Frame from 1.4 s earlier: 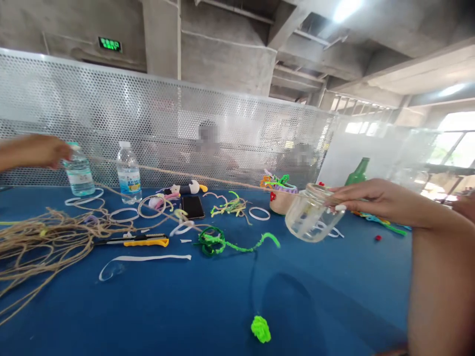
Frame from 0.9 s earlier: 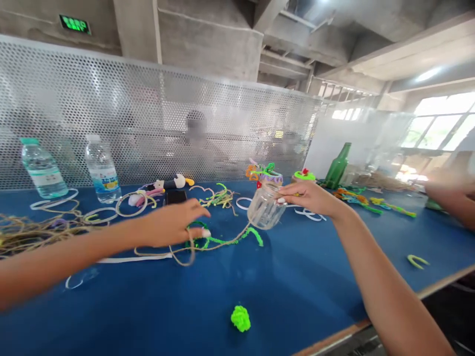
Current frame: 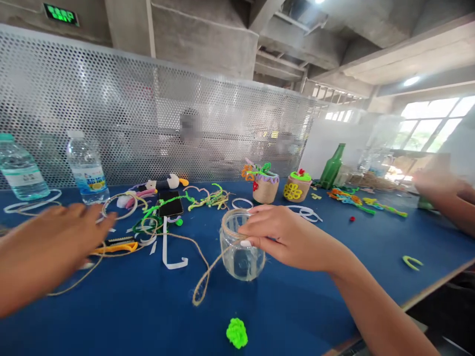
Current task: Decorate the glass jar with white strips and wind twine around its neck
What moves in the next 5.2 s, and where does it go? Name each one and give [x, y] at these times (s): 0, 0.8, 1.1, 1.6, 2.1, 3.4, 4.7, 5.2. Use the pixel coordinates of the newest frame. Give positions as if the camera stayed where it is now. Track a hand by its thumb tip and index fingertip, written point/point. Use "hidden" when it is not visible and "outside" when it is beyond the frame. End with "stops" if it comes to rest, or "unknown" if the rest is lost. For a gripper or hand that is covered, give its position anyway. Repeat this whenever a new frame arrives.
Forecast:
clear glass jar: [242, 246] [245, 251] [241, 246] [241, 246] [233, 248] [231, 240] stops
length of brown twine: [202, 269] [232, 243] [237, 238] [235, 232] [228, 232] [235, 228] [232, 223] [236, 225]
left hand: [98, 249]/[117, 229] [226, 246]/[231, 248] [228, 242]/[231, 245] [226, 235]/[224, 241] [221, 232]/[227, 222] [218, 228]/[234, 225] [221, 229]/[231, 212] [219, 227]/[230, 219]
right hand: [244, 236]/[239, 249] [241, 251]/[256, 254] [246, 249]/[260, 254] [249, 239]/[258, 254] [237, 243]/[240, 250] [233, 238]/[229, 209] [244, 224]/[241, 229] [236, 231]/[238, 230]

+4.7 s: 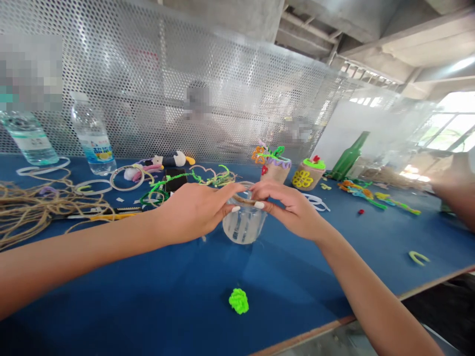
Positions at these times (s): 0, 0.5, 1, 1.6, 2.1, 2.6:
clear glass jar: [243, 215] [245, 218] [240, 212] [239, 250] [185, 235] hidden
length of brown twine: [243, 201] [248, 204] [245, 203] [240, 227] [179, 210] hidden
bright green pipe-cleaner ball: [238, 301] [238, 301] [238, 301] [238, 301] [238, 301] [207, 192]
left hand: [232, 206]/[243, 190] [230, 204]/[241, 197] [229, 207]/[238, 206] [218, 227]/[247, 211] [168, 209]/[177, 214] unknown
right hand: [257, 203]/[253, 207] [248, 209]/[250, 208] [252, 202]/[248, 209] [257, 234]/[248, 236] [225, 283]/[226, 260] [215, 195]/[206, 188]

